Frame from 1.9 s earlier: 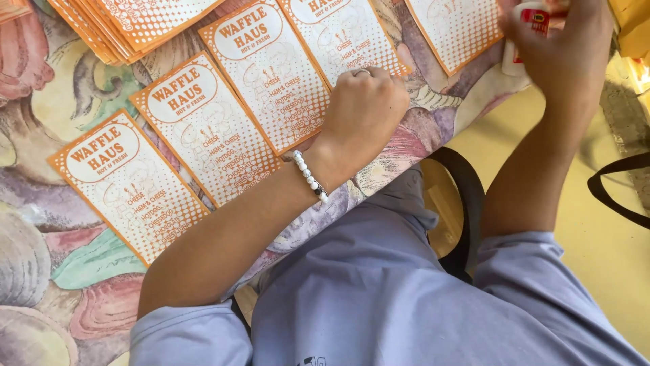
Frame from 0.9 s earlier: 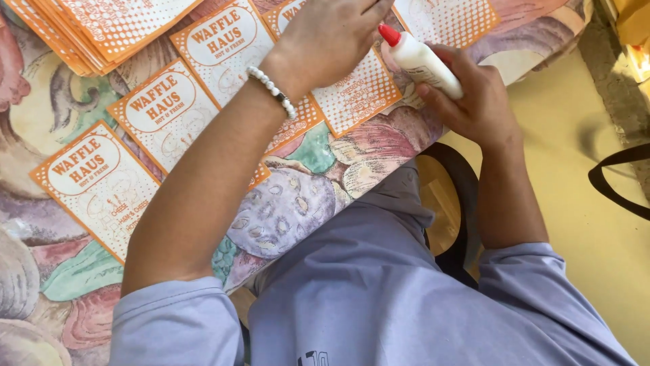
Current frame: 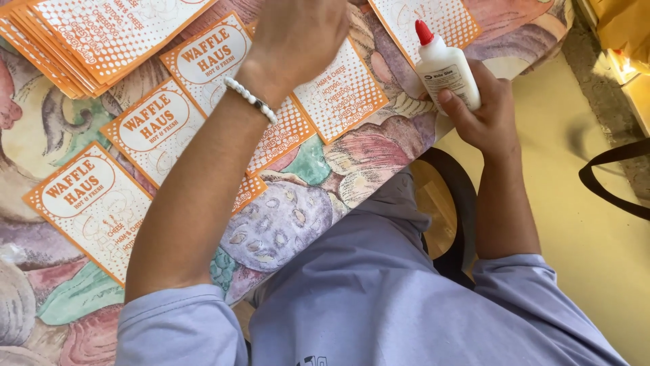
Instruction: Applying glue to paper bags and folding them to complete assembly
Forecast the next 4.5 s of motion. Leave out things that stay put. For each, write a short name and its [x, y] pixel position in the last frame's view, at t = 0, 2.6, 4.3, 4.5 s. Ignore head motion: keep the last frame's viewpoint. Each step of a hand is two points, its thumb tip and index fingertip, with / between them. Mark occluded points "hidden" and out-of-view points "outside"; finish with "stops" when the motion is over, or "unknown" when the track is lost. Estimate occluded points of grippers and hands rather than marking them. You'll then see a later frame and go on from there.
white glue bottle with red tip: [447, 73] [517, 98] hidden [525, 130]
orange and white Waffle Haus paper bag: [335, 86] [335, 82] [351, 105] [349, 105]
left hand: [352, 12]/[341, 17] [271, 60]/[283, 59] [342, 179]/[372, 140] [342, 179]/[372, 140]
right hand: [441, 91]/[445, 66] [512, 119]/[490, 93] unknown

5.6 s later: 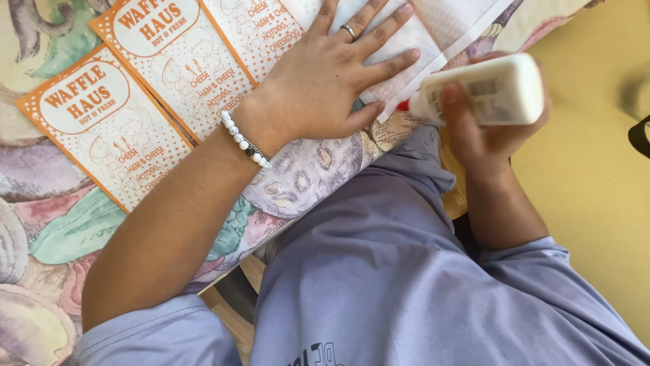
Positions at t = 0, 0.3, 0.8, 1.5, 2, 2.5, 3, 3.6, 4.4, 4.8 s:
white glue bottle with red tip: [479, 91] [460, 112] [467, 100] [517, 64] [524, 61] [544, 37] [540, 37] [611, 15] [593, 28] [473, 89]
orange and white Waffle Haus paper bag: [416, 30] [419, 35] [418, 41] [416, 37] [419, 41] [421, 33] [415, 25] [408, 29] [398, 31] [381, 21]
left hand: [386, 107]/[418, 53] [386, 109]/[416, 53] [385, 108]/[414, 53] [383, 104]/[410, 45] [386, 103]/[409, 33] [382, 110]/[405, 37] [380, 112]/[404, 39] [377, 55]/[368, 54] [370, 74]/[383, 34] [368, 89]/[365, 63]
right hand: [447, 88]/[485, 69] [439, 96]/[473, 78] [446, 85]/[478, 66] [490, 58]/[533, 43] [495, 53]/[546, 39] [514, 35]/[570, 23] [522, 24]/[575, 11] outside [595, 14]/outside [459, 82]/[492, 56]

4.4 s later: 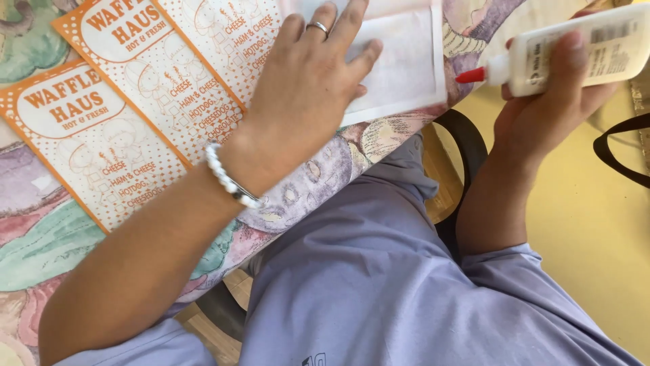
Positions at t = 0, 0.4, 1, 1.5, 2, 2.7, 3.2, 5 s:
white glue bottle with red tip: [574, 53] [464, 110] [415, 127] [423, 126] [467, 101] [472, 103] [498, 88] [626, 14]
orange and white Waffle Haus paper bag: [391, 46] [375, 36] [375, 44] [373, 36] [365, 36] [369, 36] [369, 36] [359, 36]
left hand: [363, 87]/[376, 48] [360, 102]/[358, 76] [343, 122]/[366, 79] [342, 121]/[367, 77] [342, 117]/[362, 82] [341, 118]/[364, 79] [340, 121]/[363, 82] [320, 27]/outside
right hand: [578, 41]/[597, 24] [453, 102]/[485, 78] [410, 113]/[441, 97] [417, 105]/[446, 91] [458, 85]/[498, 64] [468, 82]/[501, 69] [496, 71]/[546, 58] [622, 8]/outside

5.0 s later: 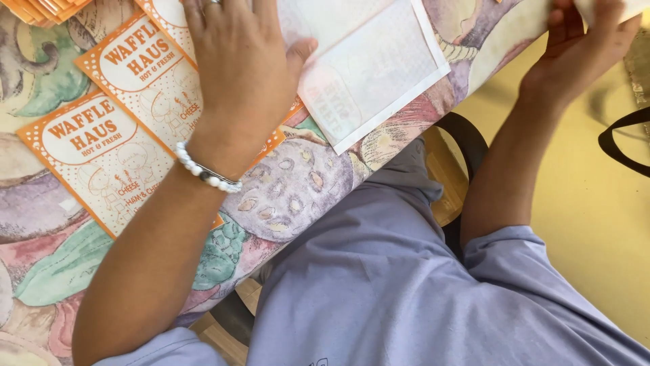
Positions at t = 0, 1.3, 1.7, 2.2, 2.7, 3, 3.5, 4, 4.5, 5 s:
white glue bottle with red tip: [611, 10] [577, 5] stops
orange and white Waffle Haus paper bag: [350, 51] [400, 85] [447, 67] [439, 107] [470, 136] [470, 141] [466, 141] [470, 122] [452, 127] [394, 131]
left hand: [313, 45]/outside [363, 110]/[362, 13] [389, 102]/[389, 60] [407, 89]/[400, 72] [431, 144]/[434, 122] [428, 144]/[436, 130] [428, 140]/[434, 126] [424, 136]/[422, 135] [404, 91]/[389, 102] [408, 112]/[385, 50]
right hand: [608, 4]/outside [478, 110]/[491, 113] [503, 53]/outside [452, 82]/outside [509, 140]/outside [505, 150]/outside [507, 144]/outside [527, 114]/[584, 53] [558, 105]/[582, 42] [415, 92]/outside

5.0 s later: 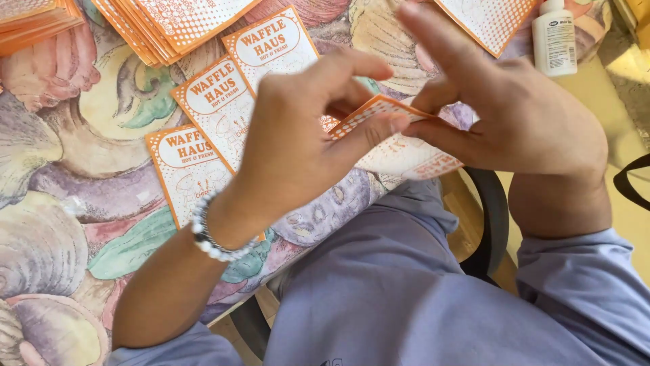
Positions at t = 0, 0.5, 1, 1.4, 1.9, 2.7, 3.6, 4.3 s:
orange and white Waffle Haus paper bag: [396, 140] [442, 85] [453, 86] [448, 80] [445, 102] [419, 120] [415, 121] [430, 124]
left hand: [400, 120]/[386, 80] [357, 70]/[345, 72] [352, 67]/[335, 71] [349, 65]/[334, 70] [362, 76]/[349, 86] [394, 185]/[401, 134] [386, 187]/[392, 142] [423, 110]/[421, 74]
right hand: [416, 117]/[429, 23] [519, 58]/outside [550, 39]/outside [555, 29]/outside [539, 30]/[604, 1] [403, 129]/[399, 110] [457, 97]/[459, 72] [445, 81]/[458, 78]

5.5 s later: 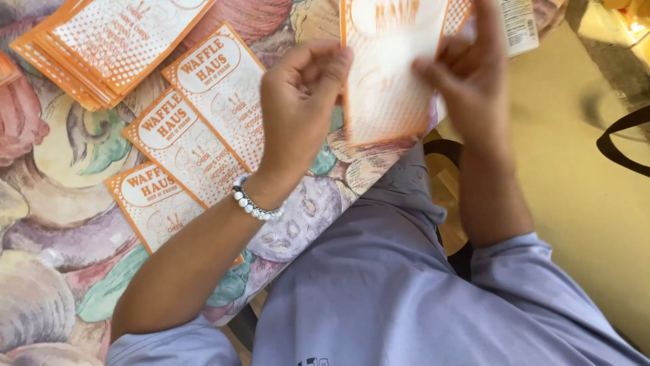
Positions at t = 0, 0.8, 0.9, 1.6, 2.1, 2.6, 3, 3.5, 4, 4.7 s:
white glue bottle with red tip: [518, 24] [518, 24] [518, 24] [518, 24] [518, 24] [519, 44] [580, 41] [411, 148] [395, 164] [390, 174]
orange and white Waffle Haus paper bag: [388, 66] [443, 29] [443, 29] [443, 29] [443, 29] [443, 29] [443, 29] hidden hidden hidden
orange and white Waffle Haus paper bag: [223, 94] [242, 101] [263, 98] [342, 115] [348, 104] [345, 103] [345, 104] [343, 104] [342, 111] [342, 117]
left hand: [342, 58]/[341, 54] [302, 135]/[303, 127] [317, 133]/[320, 118] [308, 157]/[307, 123] [305, 171]/[330, 150] [325, 173]/[338, 134] [326, 178]/[331, 135] [333, 177]/[328, 123] stops
right hand: [423, 56]/[467, 10] [370, 118]/[375, 74] [366, 128]/[370, 83] [395, 104]/[389, 81] [469, 74]/[477, 39] [509, 43]/[519, 37] [616, 46]/[601, 44] [411, 152]/[430, 124] [374, 169]/[393, 150] [382, 167]/[400, 148]

